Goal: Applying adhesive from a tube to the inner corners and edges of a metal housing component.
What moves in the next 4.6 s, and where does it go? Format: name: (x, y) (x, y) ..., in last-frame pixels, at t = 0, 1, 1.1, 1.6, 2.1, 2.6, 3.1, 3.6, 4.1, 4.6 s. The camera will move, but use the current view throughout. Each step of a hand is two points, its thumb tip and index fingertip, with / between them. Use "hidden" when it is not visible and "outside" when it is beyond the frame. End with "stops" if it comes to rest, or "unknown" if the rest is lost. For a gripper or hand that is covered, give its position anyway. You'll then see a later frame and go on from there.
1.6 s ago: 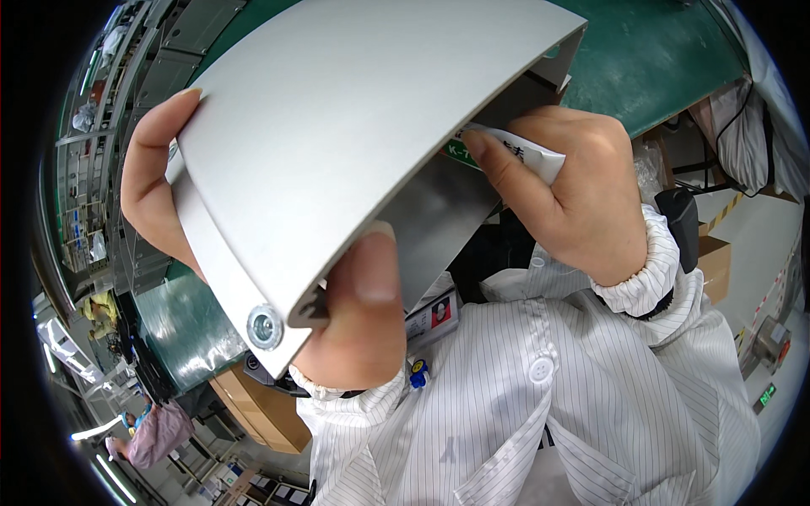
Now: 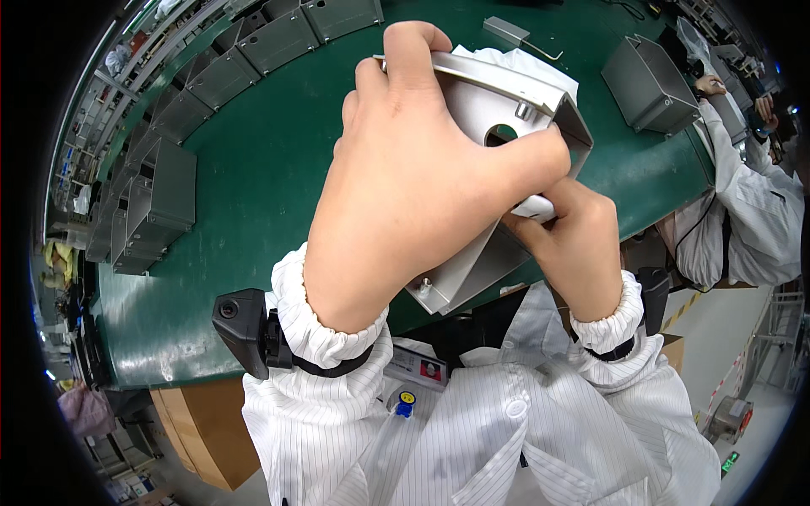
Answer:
gray metal housing: (487, 177) (482, 150) (482, 149) (483, 148) (486, 149) (483, 147) (485, 148) (487, 149) stops

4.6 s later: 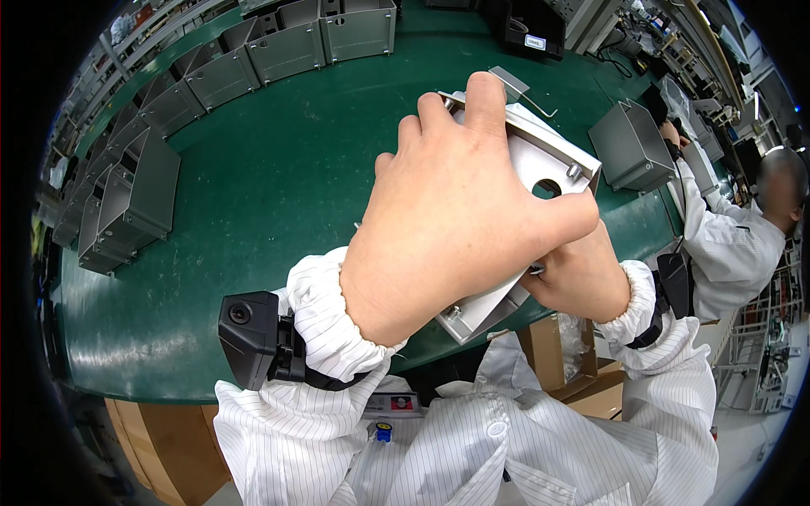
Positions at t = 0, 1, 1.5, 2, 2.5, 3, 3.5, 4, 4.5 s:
gray metal housing: (509, 211) (534, 246) (536, 250) (527, 246) (530, 241) (531, 236) (533, 244) (532, 249) (514, 246)
left hand: (548, 197)/(470, 106) (542, 275)/(530, 149) (581, 275)/(552, 149) (562, 276)/(525, 148) (556, 275)/(511, 143) (557, 279)/(507, 142) (567, 290)/(517, 152) (575, 277)/(519, 143) (593, 261)/(496, 116)
right hand: (501, 265)/(517, 247) (474, 287)/(476, 284) (466, 284)/(468, 285) (435, 275)/(439, 275) (466, 278)/(468, 281) (480, 290)/(473, 263) (486, 278)/(502, 275) (493, 271)/(509, 265) (498, 260)/(510, 258)

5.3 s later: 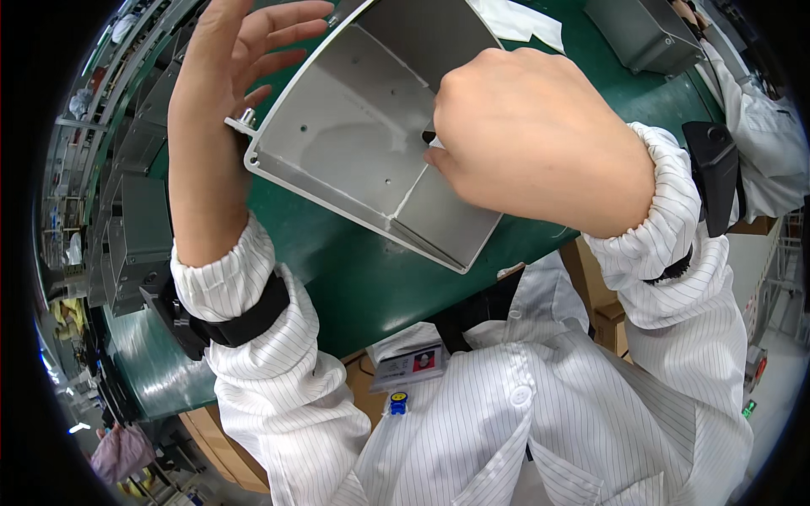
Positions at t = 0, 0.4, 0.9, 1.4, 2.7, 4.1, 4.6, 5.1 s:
gray metal housing: (386, 133) (368, 121) (373, 126) (316, 126) (400, 175) (404, 208) (403, 209) (399, 202)
white adhesive tube: (434, 142) (441, 136) (464, 143) (483, 164) (409, 158) (439, 158) (442, 151) (454, 159)
left hand: outside (167, 82)/(291, 55) (187, 96)/(318, 65) (300, 256)/(217, 109) (549, 132)/outside (479, 159)/(445, 26) (461, 166)/(458, 45) (430, 150)/(483, 35)
right hand: (452, 147)/(478, 136) (458, 149)/(492, 132) (467, 153)/(502, 135) (478, 174)/(516, 172) (408, 170)/(439, 157) (425, 178)/(400, 118) (419, 163)/(396, 85) (427, 182)/(419, 156)

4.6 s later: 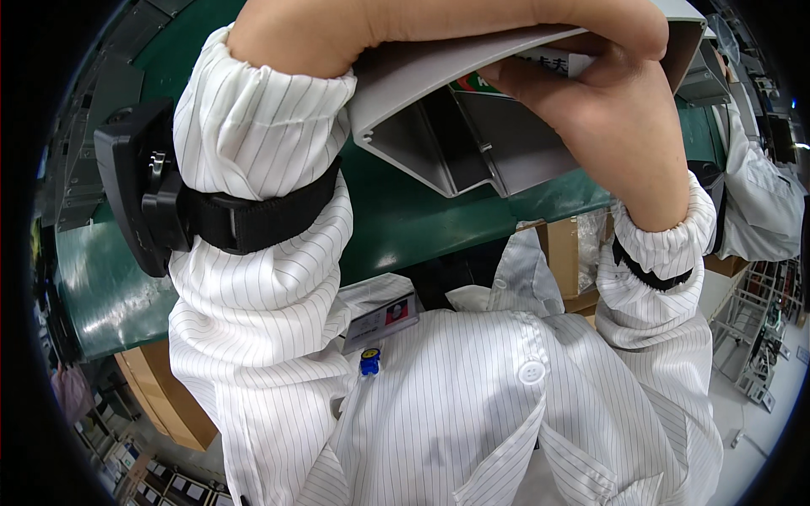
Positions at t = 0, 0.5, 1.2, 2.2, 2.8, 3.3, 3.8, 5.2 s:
gray metal housing: (494, 101) (499, 88) (509, 87) (508, 80) (501, 85) (531, 68) (562, 64) (555, 67)
white adhesive tube: (525, 70) (534, 83) (544, 88) (554, 83) (547, 86) (532, 97) stops
left hand: (658, 60)/outside (664, 28)/outside (594, 46)/(624, 50) (577, 33)/(619, 50) (685, 116)/outside (753, 94)/outside (693, 118)/outside (701, 125)/outside
right hand: (497, 73)/outside (495, 96)/(493, 68) (502, 100)/(505, 74) (508, 92)/(511, 66) (524, 88)/(522, 64) (520, 99)/(529, 95) (516, 102)/(543, 111) (511, 106)/(543, 108)

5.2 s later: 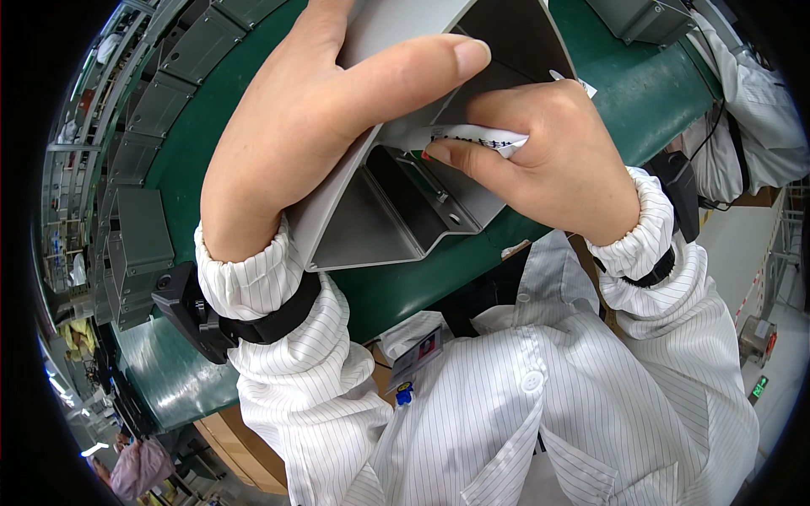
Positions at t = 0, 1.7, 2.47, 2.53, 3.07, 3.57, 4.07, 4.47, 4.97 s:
gray metal housing: (424, 139) (276, 163) (301, 154) (302, 153) (304, 149) (303, 146) (296, 148) (282, 158) (249, 176)
white adhesive tube: (462, 139) (632, 83) (638, 76) (639, 75) (639, 73) (640, 72) (642, 72) (637, 75) (635, 82)
left hand: (598, 115)/outside (192, 277)/(214, 215) (221, 194)/(175, 187) (222, 191)/(173, 184) (238, 187)/(164, 183) (241, 183)/(162, 184) (229, 183)/(161, 183) (202, 209)/(181, 203) (170, 243)/(189, 214)
right hand: (447, 155)/(479, 142) (643, 93)/(623, 112) (650, 87)/(632, 107) (650, 87)/(632, 108) (652, 87)/(634, 108) (653, 86)/(635, 106) (654, 87)/(636, 106) (651, 90)/(633, 110) (648, 95)/(627, 115)

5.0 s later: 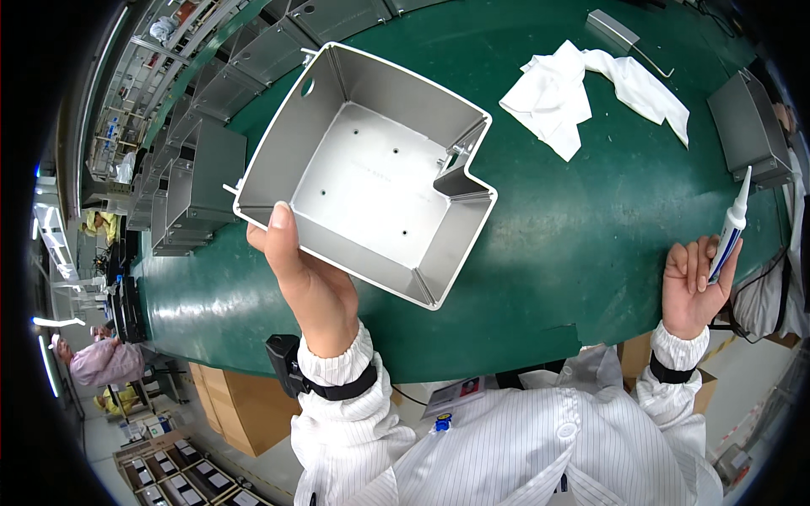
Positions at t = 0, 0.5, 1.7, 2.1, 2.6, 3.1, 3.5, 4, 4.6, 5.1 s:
gray metal housing: (367, 177) (404, 234) (484, 272) (502, 272) (501, 280) (502, 277) (503, 278) (505, 281) (502, 276) (441, 232)
left hand: (261, 218)/(288, 190) (296, 279)/(345, 241) (432, 435)/(462, 338) (472, 451)/(477, 333) (319, 414)/(310, 338) (454, 362)/(368, 266) (444, 363)/(382, 279) (382, 358)/(380, 316) (460, 363)/(401, 340) (463, 319)/(446, 320)

